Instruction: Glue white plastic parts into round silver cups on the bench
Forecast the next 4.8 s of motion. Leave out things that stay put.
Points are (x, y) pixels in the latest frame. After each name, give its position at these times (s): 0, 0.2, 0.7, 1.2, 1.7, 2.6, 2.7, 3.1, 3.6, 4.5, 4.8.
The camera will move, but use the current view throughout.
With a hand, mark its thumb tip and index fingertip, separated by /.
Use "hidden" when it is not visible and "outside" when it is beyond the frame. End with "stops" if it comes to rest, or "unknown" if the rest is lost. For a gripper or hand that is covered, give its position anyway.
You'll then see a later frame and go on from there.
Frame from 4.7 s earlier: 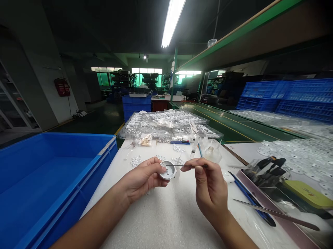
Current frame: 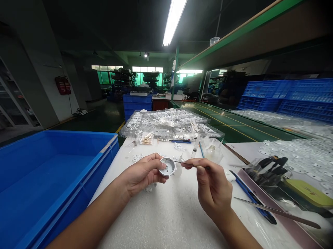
thin metal tool: (187, 164) (187, 164) (187, 166) (187, 166) (187, 166) (188, 166) (189, 167) (188, 167) (198, 172) hidden hidden
left hand: (168, 166)/(165, 161) (168, 166)/(164, 162) (168, 166)/(165, 161) (168, 165)/(165, 160) (168, 164)/(163, 160) (167, 164)/(162, 160) (167, 164)/(162, 160) (167, 164)/(162, 160) (167, 164)/(162, 160) (179, 176)/(167, 165) (180, 177)/(169, 166)
right hand: (199, 170)/(196, 164) (198, 170)/(194, 164) (199, 174)/(193, 167) (199, 175)/(195, 168) (196, 172)/(191, 166) (196, 175)/(194, 168) (199, 176)/(197, 168) (196, 175)/(194, 167) (218, 181)/(215, 176) (177, 168)/(175, 168) (177, 168)/(175, 171)

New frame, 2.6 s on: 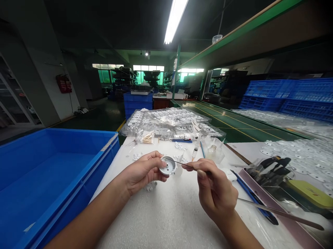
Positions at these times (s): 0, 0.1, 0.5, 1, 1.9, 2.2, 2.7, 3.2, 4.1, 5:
round silver cup with white parts: (168, 165) (168, 165) (167, 166) (168, 165) (171, 168) (172, 168) (173, 170) (173, 166) (174, 165) (176, 167)
thin metal tool: (189, 166) (190, 167) (190, 166) (200, 172) hidden hidden hidden hidden hidden hidden
left hand: (168, 164)/(163, 160) (168, 164)/(163, 160) (168, 163)/(163, 160) (168, 163)/(163, 159) (180, 176)/(168, 164) (181, 177)/(170, 166) (183, 181)/(172, 166) (181, 176)/(168, 163) (177, 173)/(172, 168) (182, 174)/(169, 162)
right hand: (198, 175)/(196, 168) (200, 175)/(199, 168) (198, 175)/(196, 167) (220, 182)/(217, 176) (178, 167)/(176, 167) (178, 168)/(176, 170) (178, 168)/(178, 170) (179, 166)/(177, 166) (176, 165)/(176, 167) (181, 161)/(179, 163)

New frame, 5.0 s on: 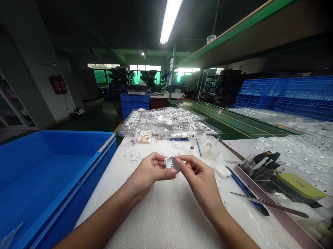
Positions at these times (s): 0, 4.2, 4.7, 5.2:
round silver cup with white parts: (172, 165) hidden (163, 185) (163, 185)
thin metal tool: hidden hidden outside (221, 136)

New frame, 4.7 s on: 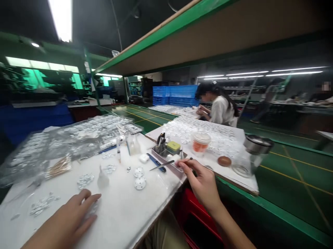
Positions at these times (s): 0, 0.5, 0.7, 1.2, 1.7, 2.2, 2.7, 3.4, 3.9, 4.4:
thin metal tool: (183, 161) (133, 134) (131, 135) hidden hidden hidden hidden hidden hidden hidden
right hand: (183, 165)/(179, 165) (132, 131)/(132, 130) (131, 132)/(131, 131) (119, 135)/(120, 133) (75, 173)/(63, 179) (76, 173)/(66, 178) (81, 171)/(71, 175) (79, 173)/(69, 179) (77, 176)/(65, 182) (91, 159)/(82, 162)

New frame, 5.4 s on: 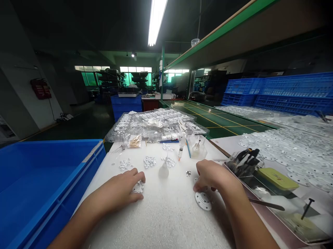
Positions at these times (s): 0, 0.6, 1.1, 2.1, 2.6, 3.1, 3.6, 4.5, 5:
round silver cup with white parts: (198, 183) (188, 167) (160, 191) (154, 171) (156, 169) (154, 169) (147, 163) (154, 172) (149, 174)
left hand: (142, 194)/(145, 186) (131, 162)/(131, 160) (136, 163)/(135, 164) (151, 166)/(151, 166) (151, 167)/(151, 168) (151, 174)/(155, 171) (145, 164)/(140, 159) (151, 176)/(153, 172) (149, 179)/(150, 169)
right hand: (199, 189)/(203, 182) (191, 175)/(186, 165) (158, 194)/(147, 185) (157, 173)/(151, 168) (160, 171)/(156, 168) (160, 171)/(156, 168) (161, 168)/(160, 160) (160, 172)/(157, 171) (157, 175)/(160, 172)

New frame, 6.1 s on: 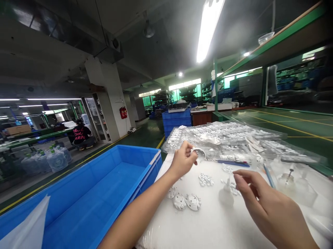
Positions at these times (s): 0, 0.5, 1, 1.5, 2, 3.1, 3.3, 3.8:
round silver cup with white parts: (198, 155) (195, 164) (199, 170) (211, 181) (216, 188) (217, 189) (217, 190) (202, 173)
translucent glue bottle: (226, 196) (231, 195) (235, 179) (281, 205) (268, 207) (267, 208) (268, 208) (260, 180)
left hand: (198, 154)/(194, 153) (195, 160)/(189, 160) (200, 168)/(197, 168) (209, 179)/(207, 179) (214, 183)/(212, 183) (214, 185)/(213, 184) (214, 185)/(213, 184) (201, 170)/(200, 170)
right hand: (236, 181)/(237, 176) (231, 196)/(233, 185) (229, 180)/(230, 177) (272, 195)/(271, 190) (262, 201)/(264, 195) (262, 202)/(263, 195) (260, 202)/(263, 195) (256, 175)/(263, 173)

